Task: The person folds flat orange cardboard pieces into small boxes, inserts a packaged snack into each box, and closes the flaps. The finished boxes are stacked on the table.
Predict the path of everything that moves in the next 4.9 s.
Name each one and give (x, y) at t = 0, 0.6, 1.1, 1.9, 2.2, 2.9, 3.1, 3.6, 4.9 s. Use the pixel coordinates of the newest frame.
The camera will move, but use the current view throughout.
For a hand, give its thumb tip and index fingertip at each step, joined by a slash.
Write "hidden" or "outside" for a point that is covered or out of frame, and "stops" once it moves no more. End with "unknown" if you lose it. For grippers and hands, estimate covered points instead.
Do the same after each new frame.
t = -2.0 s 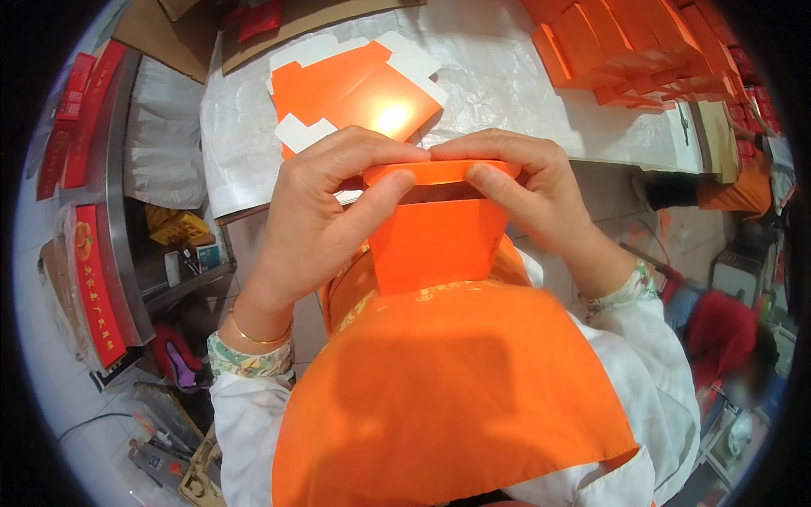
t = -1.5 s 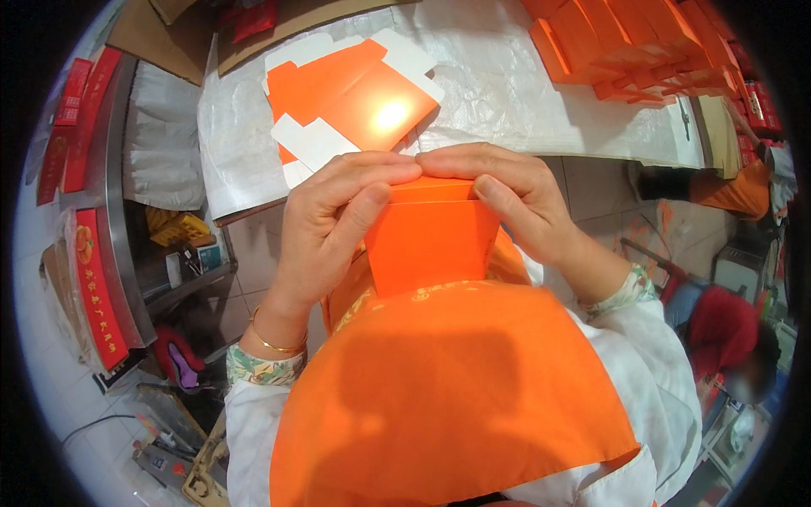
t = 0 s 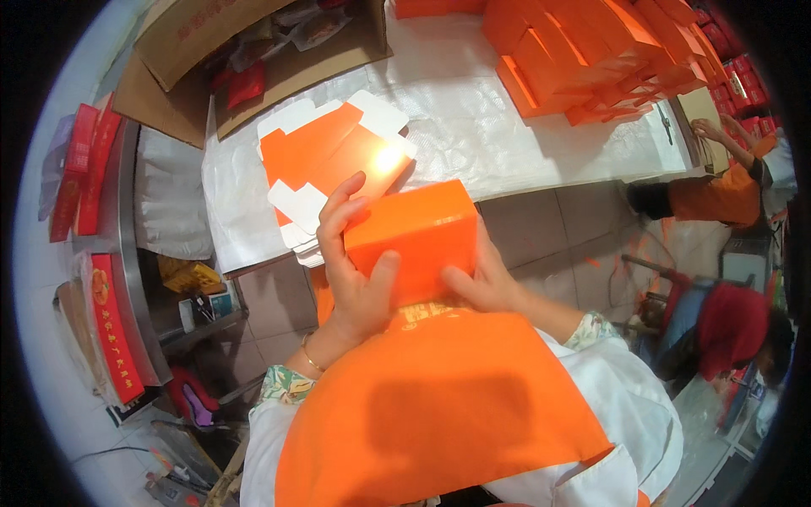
orange cardboard box: (413, 241) (459, 241) (554, 155) (552, 136) (555, 134) (557, 142) (557, 142) (557, 142) (620, 164)
orange cardboard box: (336, 158) (336, 158) (336, 158) (336, 158) (336, 158) (335, 161) (334, 164) (351, 242) (329, 222)
left hand: (391, 246)/(374, 208) (393, 220)/(369, 173) (362, 222)/(368, 189) (315, 223)/(315, 202) (311, 219)/(312, 200) (328, 195)/(290, 165) (321, 179)/(287, 152) (333, 176)/(349, 168) (308, 223)/(307, 203)
right hand: (438, 275)/(451, 194) (460, 237)/(464, 184) (568, 142)/(570, 134) (529, 163)/(563, 125) (547, 165)/(568, 125) (409, 140)/(409, 122) (401, 143)/(400, 134) (401, 185)/(353, 141) (601, 176)/(634, 151)

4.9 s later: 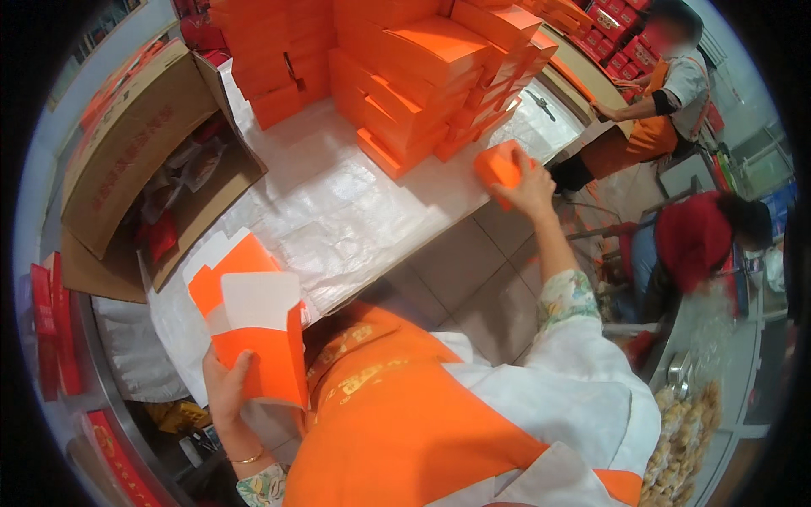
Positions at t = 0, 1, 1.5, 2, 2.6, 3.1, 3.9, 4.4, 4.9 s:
orange cardboard box: (502, 171) (506, 147) stops
orange cardboard box: (261, 345) (271, 354) (272, 376) (293, 316) (297, 359) (292, 373) (273, 404) (267, 417) (268, 412)
left hand: (247, 349)/(241, 333) (284, 346)/(228, 318) (231, 349)/(252, 337) (227, 286)/(240, 283) (241, 319)/(262, 314) (238, 326)/(246, 314) (219, 353)/(243, 332) (234, 374)/(253, 338) (242, 367)/(255, 335)
right hand: (493, 189)/(516, 148) (313, 303)/(288, 257) (286, 289)/(293, 306) (273, 240)/(277, 247) (296, 277)/(302, 288) (288, 293)/(279, 288) (273, 305)/(268, 312) (309, 319)/(281, 325) (306, 319)/(276, 324)

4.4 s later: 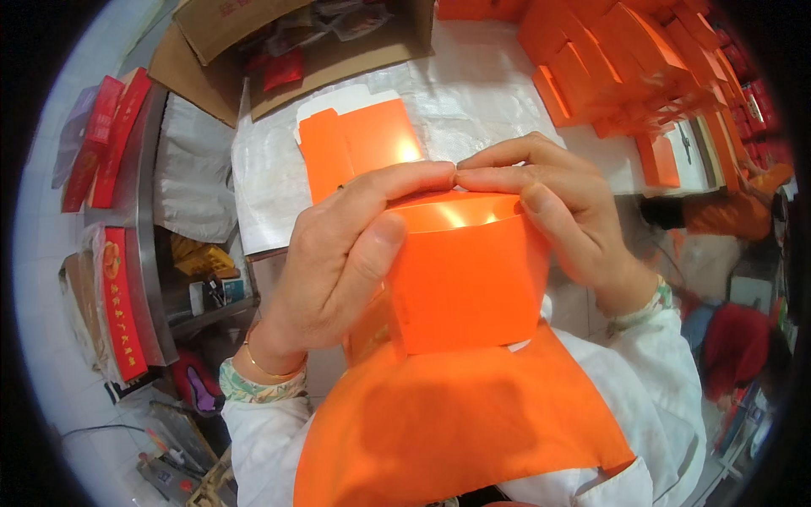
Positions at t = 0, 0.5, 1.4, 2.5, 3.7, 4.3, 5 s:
orange cardboard box: (464, 273) (462, 268) (469, 269) (384, 164) (310, 180) (320, 151) (355, 125)
red snack packet: (281, 68) (281, 68) (281, 68) (281, 68) (279, 78) (316, 16) (339, 122)
left hand: (395, 207)/(438, 179) (405, 206)/(437, 179) (402, 208)/(403, 189) (386, 226)/(335, 197) (320, 209)/(273, 202) (333, 176)/(293, 167) (355, 155)/(322, 122)
right hand: (526, 191)/(475, 183) (513, 190)/(472, 178) (502, 200)/(460, 182) (436, 170)/(429, 131) (302, 91)/(289, 63) (345, 45)/(328, 23) (396, 64)/(385, 38)

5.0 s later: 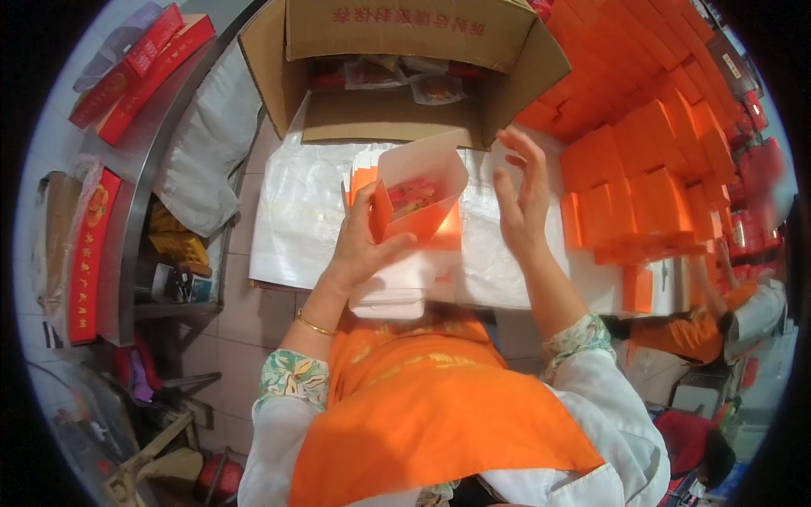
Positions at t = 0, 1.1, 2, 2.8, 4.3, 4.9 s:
orange cardboard box: (416, 200) (439, 316) (461, 366) (469, 383) (471, 383) (466, 363)
left hand: (408, 230)/(384, 182) (411, 268)/(423, 245) (449, 345)/(463, 325) (454, 365)/(470, 352) (451, 364)/(468, 353) (450, 369)/(459, 337)
right hand: (486, 170)/(485, 139) (461, 270)/(442, 248) (486, 338)/(473, 320) (492, 367)/(488, 345) (505, 368)/(487, 352) (513, 376)/(525, 319)

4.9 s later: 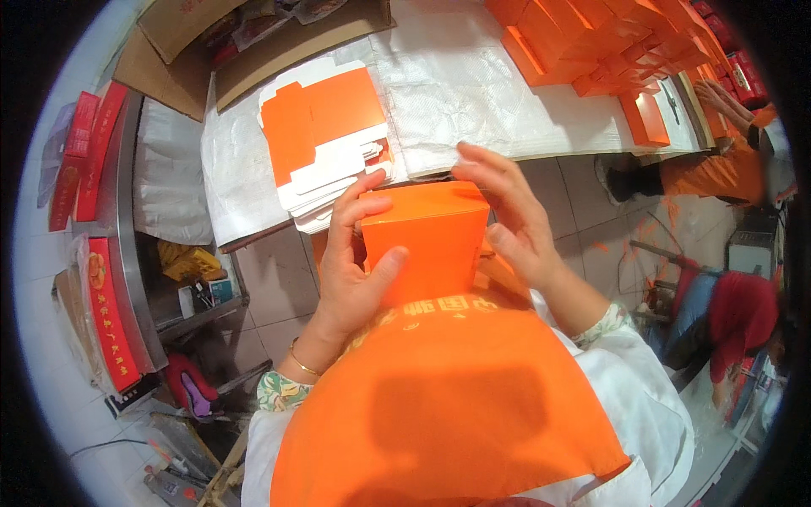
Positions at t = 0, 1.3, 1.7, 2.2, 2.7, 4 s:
orange cardboard box: (424, 238) (670, 120) (680, 112) (649, 101) stops
orange cardboard box: (324, 123) (324, 123) (324, 123) (324, 123) (324, 123) (355, 207)
left hand: (403, 251)/(389, 205) (364, 224)/(345, 150) (352, 215)/(351, 158) (332, 191)/(326, 161) (294, 168)/(279, 154) (298, 173)/(317, 161)
right hand: (484, 234)/(474, 157) (636, 145)/(632, 139) (670, 132)/(667, 136) (665, 136)/(665, 140) (411, 118)/(406, 103) (416, 131)/(347, 96)

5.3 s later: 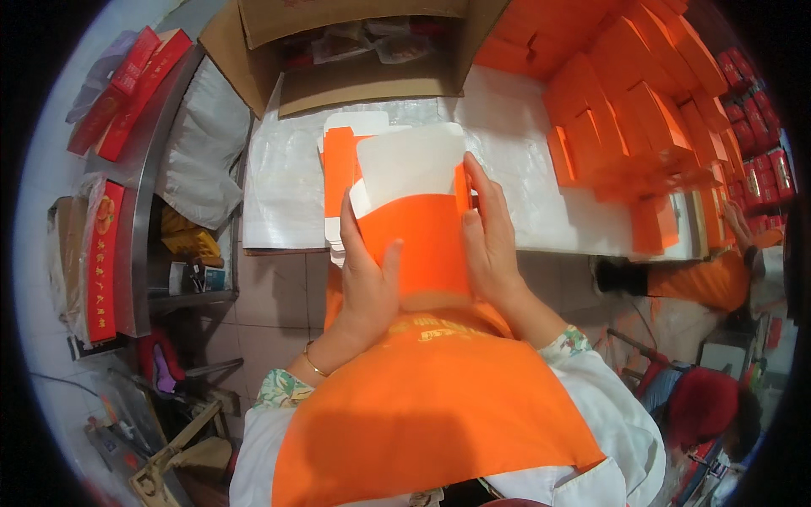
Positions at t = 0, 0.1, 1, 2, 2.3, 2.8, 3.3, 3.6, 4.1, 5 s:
orange cardboard box: (412, 234) (427, 241) (445, 263) (433, 259) (443, 262) (447, 284) (457, 287) (453, 289) (449, 290) (456, 296)
left hand: (399, 241)/(350, 195) (409, 252)/(356, 196) (383, 215)/(394, 216) (400, 192)/(405, 208) (413, 191)/(414, 199) (411, 217)/(423, 213) (424, 267)/(434, 236) (434, 284)/(442, 243) (438, 257)/(444, 236) (452, 285)/(438, 203)
right hand: (462, 214)/(473, 160) (471, 225)/(479, 171) (491, 196)/(478, 219) (454, 196)/(439, 203) (476, 192)/(470, 200) (468, 230)/(452, 215) (487, 267)/(464, 225) (484, 276)/(462, 231) (478, 261)/(461, 230) (476, 258)/(436, 235)

